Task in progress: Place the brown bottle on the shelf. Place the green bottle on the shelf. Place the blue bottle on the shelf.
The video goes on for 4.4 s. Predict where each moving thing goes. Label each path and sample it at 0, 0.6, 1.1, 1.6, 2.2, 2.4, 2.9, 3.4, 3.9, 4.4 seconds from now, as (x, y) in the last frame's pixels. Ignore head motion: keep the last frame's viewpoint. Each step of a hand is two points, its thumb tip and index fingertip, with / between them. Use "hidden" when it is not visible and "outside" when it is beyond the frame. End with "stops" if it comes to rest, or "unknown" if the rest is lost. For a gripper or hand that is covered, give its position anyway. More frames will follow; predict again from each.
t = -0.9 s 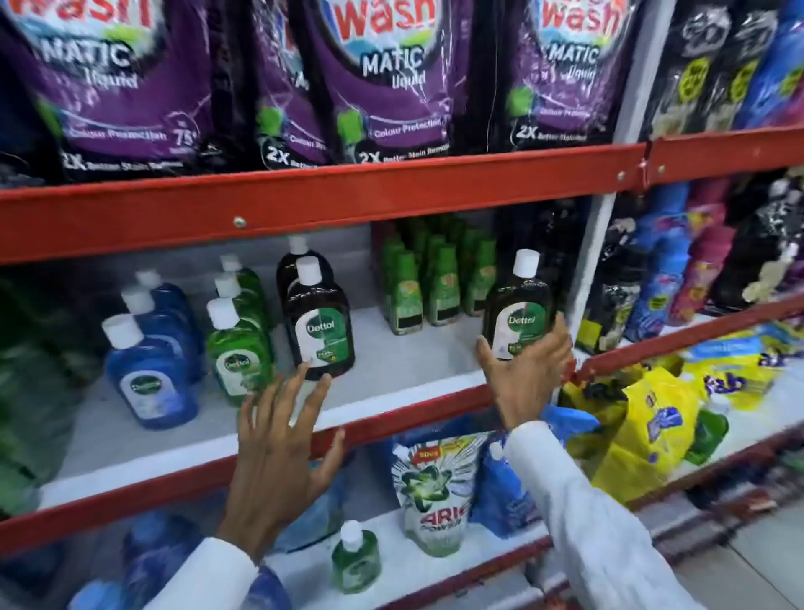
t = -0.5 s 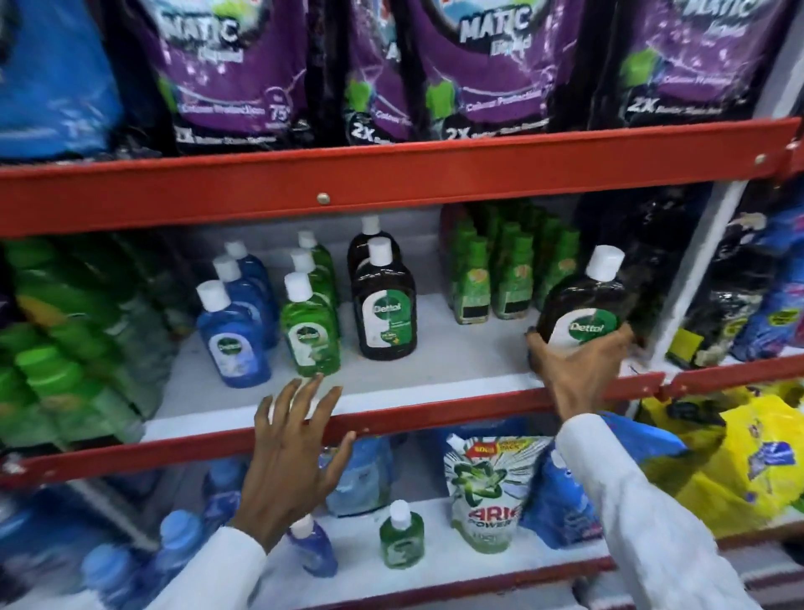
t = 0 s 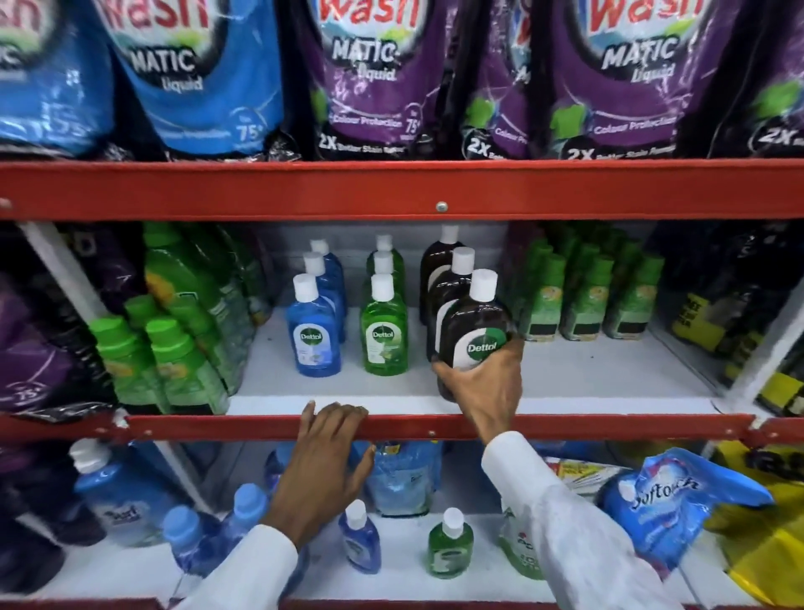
green Dettol bottle: (450, 545) (450, 545) (448, 529) (396, 370) (384, 346) stops
blue Dettol bottle: (359, 540) (359, 540) (359, 540) (359, 540) (359, 540) (359, 540) (360, 536) (344, 453) (309, 356) (302, 356)
left hand: (371, 447)/(365, 416) (367, 449)/(365, 410) (361, 457)/(367, 405) (314, 461)/(322, 406) (307, 464)/(318, 405) (287, 461)/(296, 404) (272, 470)/(286, 409) (271, 471)/(285, 409) (248, 463)/(251, 401) (285, 390)/(278, 360)
right hand: (432, 360)/(498, 335) (465, 510)/(498, 481) (418, 539)/(456, 513) (356, 371)/(413, 344) (348, 359)/(408, 324) (358, 407)/(423, 363) (349, 550)/(365, 523) (326, 458)/(347, 433) (293, 350)/(312, 335) (297, 374)/(314, 353)

